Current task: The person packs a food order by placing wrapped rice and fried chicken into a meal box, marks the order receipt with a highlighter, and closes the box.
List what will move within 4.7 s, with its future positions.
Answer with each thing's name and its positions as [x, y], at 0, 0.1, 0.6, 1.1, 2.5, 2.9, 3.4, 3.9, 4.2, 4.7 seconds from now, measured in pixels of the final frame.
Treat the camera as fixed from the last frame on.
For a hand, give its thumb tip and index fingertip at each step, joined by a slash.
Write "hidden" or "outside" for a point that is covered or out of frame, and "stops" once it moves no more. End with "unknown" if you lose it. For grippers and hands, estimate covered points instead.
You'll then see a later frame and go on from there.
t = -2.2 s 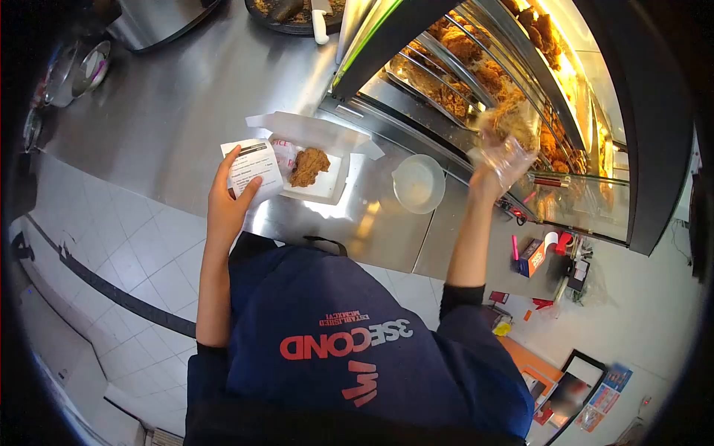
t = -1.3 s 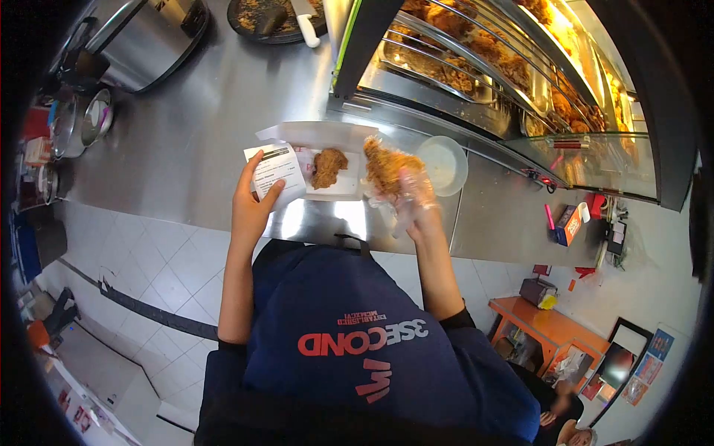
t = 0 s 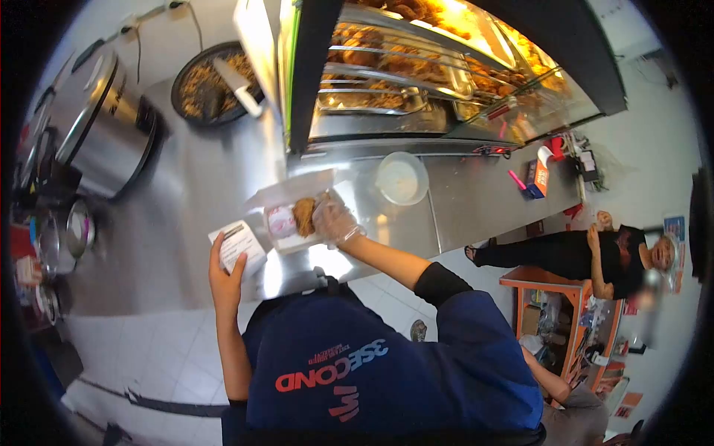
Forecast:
white paper order receipt: [239, 249] [241, 246] [264, 237] [256, 236] [272, 245] [281, 234] [277, 239] [271, 235] [238, 245] [188, 253]
fried chicken piece: [325, 209] [326, 209] [327, 209] [346, 192] hidden hidden hidden hidden hidden [325, 206]
sliding glass door of the food warmer: [524, 106] [524, 106] [524, 106] [524, 106] [524, 106] [524, 106] [528, 112] [484, 109] [400, 101] [368, 100]
left hand: [243, 255]/[224, 232] [245, 253]/[226, 230] [269, 242]/[248, 217] [263, 243]/[240, 221] [301, 282]/[245, 218] [310, 273]/[256, 206] [305, 278]/[249, 214] [296, 278]/[248, 209] [266, 283]/[214, 219] [213, 283]/[166, 235]
right hand: [322, 221]/[320, 206] [323, 220]/[324, 213] [324, 220]/[322, 207] [355, 182]/[339, 183] [311, 189]/[323, 191] [505, 125]/[504, 113] [511, 113]/[513, 110] [455, 102]/[454, 98] [386, 97]/[382, 91] [311, 133]/[320, 105]

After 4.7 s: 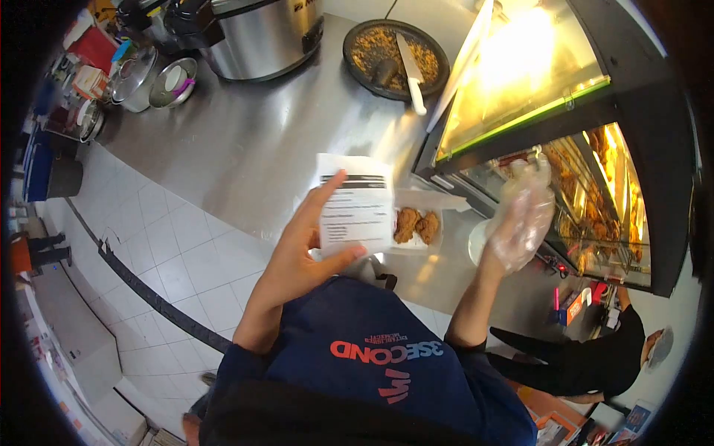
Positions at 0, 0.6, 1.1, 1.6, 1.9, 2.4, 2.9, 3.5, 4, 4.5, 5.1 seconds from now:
white paper order receipt: [356, 206] [227, 193] [205, 199] [152, 236] [174, 195] [196, 193] [368, 197] [409, 248] [467, 338] [529, 314] [560, 308]
white cardboard meal box: [413, 223] [413, 223] [413, 223] [413, 223] [413, 223] [409, 217] [407, 221] [438, 252] [494, 356] [535, 319] [543, 311]
fried chicken piece: [428, 227] [428, 227] [428, 227] [428, 227] [428, 227] [431, 225] [433, 228] [455, 270] [498, 372] [537, 333] [550, 318]
left hand: [360, 249]/[342, 172] [252, 237]/[210, 171] [234, 243]/[189, 179] [179, 260]/[135, 220] [201, 226]/[157, 169] [222, 234]/[176, 165] [360, 216]/[369, 189] [392, 260]/[401, 252] [456, 340]/[459, 339] [520, 321]/[530, 317] [555, 315]/[564, 306]
right hand: [513, 193]/[530, 178] [416, 53]/[413, 48] [427, 56]/[430, 45] [428, 93]/[429, 91] [437, 197]/[442, 192] [439, 221]/[437, 219] [436, 237]/[430, 236] [437, 255]/[433, 252] [476, 348]/[472, 343] [518, 316]/[512, 311] [533, 284]/[522, 278]

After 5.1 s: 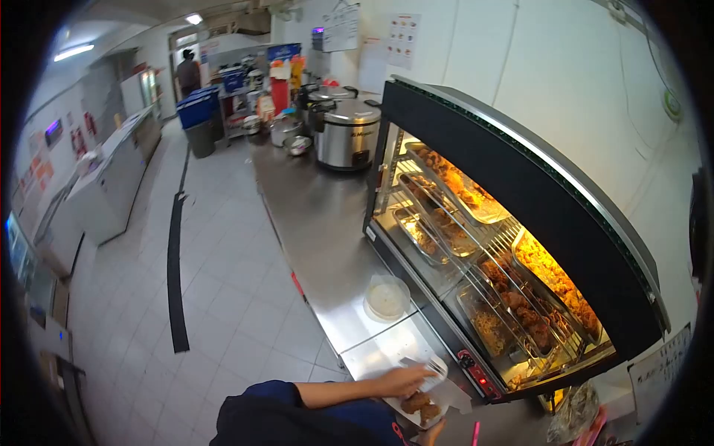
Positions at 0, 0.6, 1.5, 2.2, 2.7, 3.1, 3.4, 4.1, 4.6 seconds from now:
white paper order receipt: [431, 372] [511, 402] [576, 428] [577, 422] [573, 425] [570, 442] outside outside outside
white cardboard meal box: [422, 399] [436, 414] stops
fried chicken piece: [430, 413] [450, 421] stops
pink highlighter pen: [475, 434] [475, 434] hidden hidden hidden hidden outside outside outside
left hand: [422, 382]/[437, 372] [510, 418]/[518, 389] outside/[595, 411] [569, 445]/[593, 403] outside/[588, 406] outside/[586, 425] outside/[565, 432] outside outside
right hand: [445, 412]/[436, 404] [468, 439]/[467, 440] outside [536, 430]/[530, 433] outside outside outside outside outside

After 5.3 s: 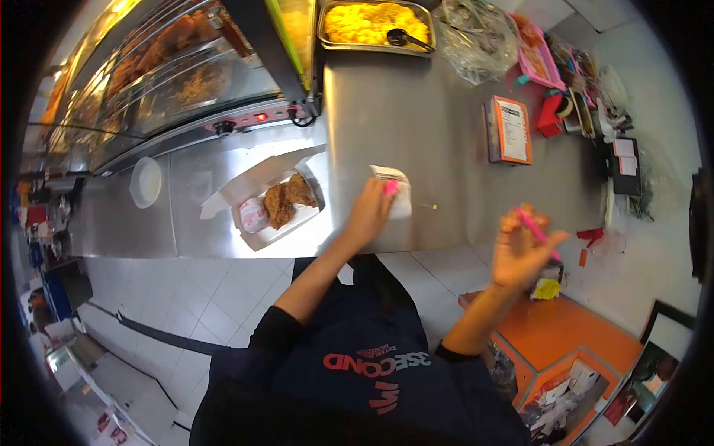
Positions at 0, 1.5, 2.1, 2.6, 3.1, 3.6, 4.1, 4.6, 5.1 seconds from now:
white paper order receipt: [394, 192] [376, 171] stops
pink highlighter pen: [538, 233] [397, 194] [401, 196] [392, 199] [393, 207] [424, 194] [416, 173] [424, 218] [390, 235]
pink highlighter cap: [390, 187] [410, 158] [410, 158] [410, 158] [410, 158] [410, 158] [395, 174] [347, 180] [361, 203]
left hand: [395, 194]/[389, 189] [375, 194]/[365, 161] [376, 193]/[365, 160] [376, 194]/[364, 161] [378, 199]/[365, 160] [382, 200]/[364, 159] [381, 190]/[368, 161] [333, 180]/[343, 167] [347, 206]/[360, 199]
right hand: [568, 238]/[541, 229] [379, 184]/[384, 181] [382, 184]/[387, 182] [376, 186]/[379, 183] [379, 192]/[383, 189] [411, 182]/[414, 179] [396, 175]/[404, 168] [428, 218]/[394, 201] [369, 223]/[366, 219]

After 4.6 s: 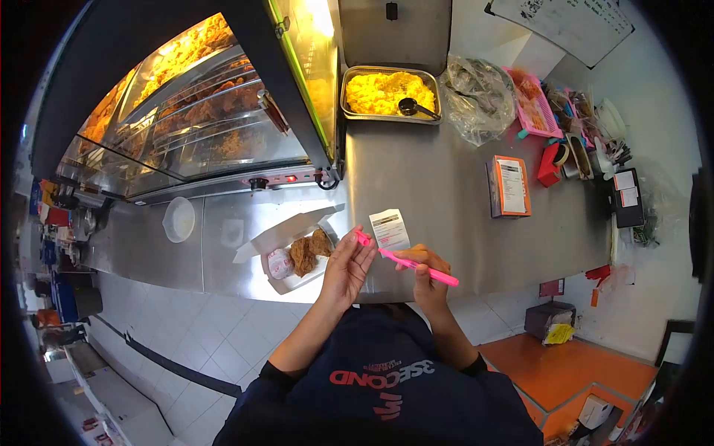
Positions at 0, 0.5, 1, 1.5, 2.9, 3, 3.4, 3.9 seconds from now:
white cardboard meal box: [295, 252] [295, 252] [295, 252] [300, 252] [316, 275] [313, 276] stops
fried chicken piece: [321, 243] [321, 243] [321, 243] [321, 243] [317, 262] [316, 264] hidden hidden
pink highlighter pen: [422, 268] [397, 282] [366, 309] [416, 236] [395, 218] stops
pink highlighter cap: [363, 237] [374, 257] hidden hidden hidden hidden hidden hidden
left hand: [351, 237]/[360, 227] [362, 258]/[372, 253] [369, 288]/[378, 289] [290, 244]/[269, 230] [284, 291]/[288, 289] [276, 293]/[279, 284] [278, 269]/[274, 260] [286, 253]/[283, 248]
right hand: [421, 267]/[397, 254] [378, 272]/[376, 269] [357, 298]/[364, 297] [403, 227]/[406, 223] [342, 267]/[349, 261] [344, 270]/[350, 259] [340, 258]/[344, 243] [332, 246]/[337, 245]

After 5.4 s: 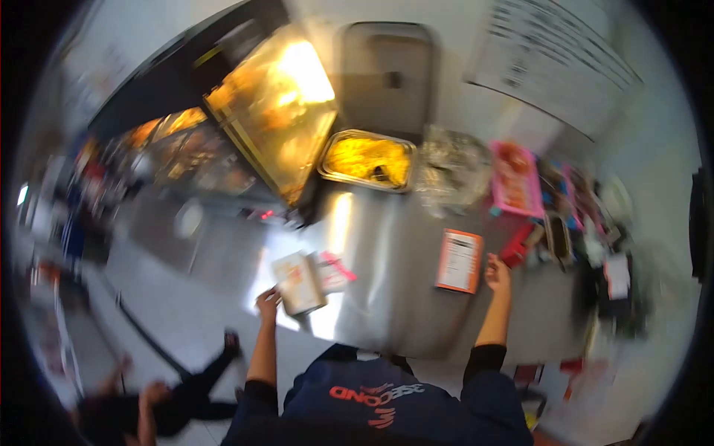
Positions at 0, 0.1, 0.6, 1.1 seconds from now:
right hand: [490, 254]/[486, 253] [443, 245]/[436, 245] [275, 283]/[284, 272] [346, 311]/[357, 311]

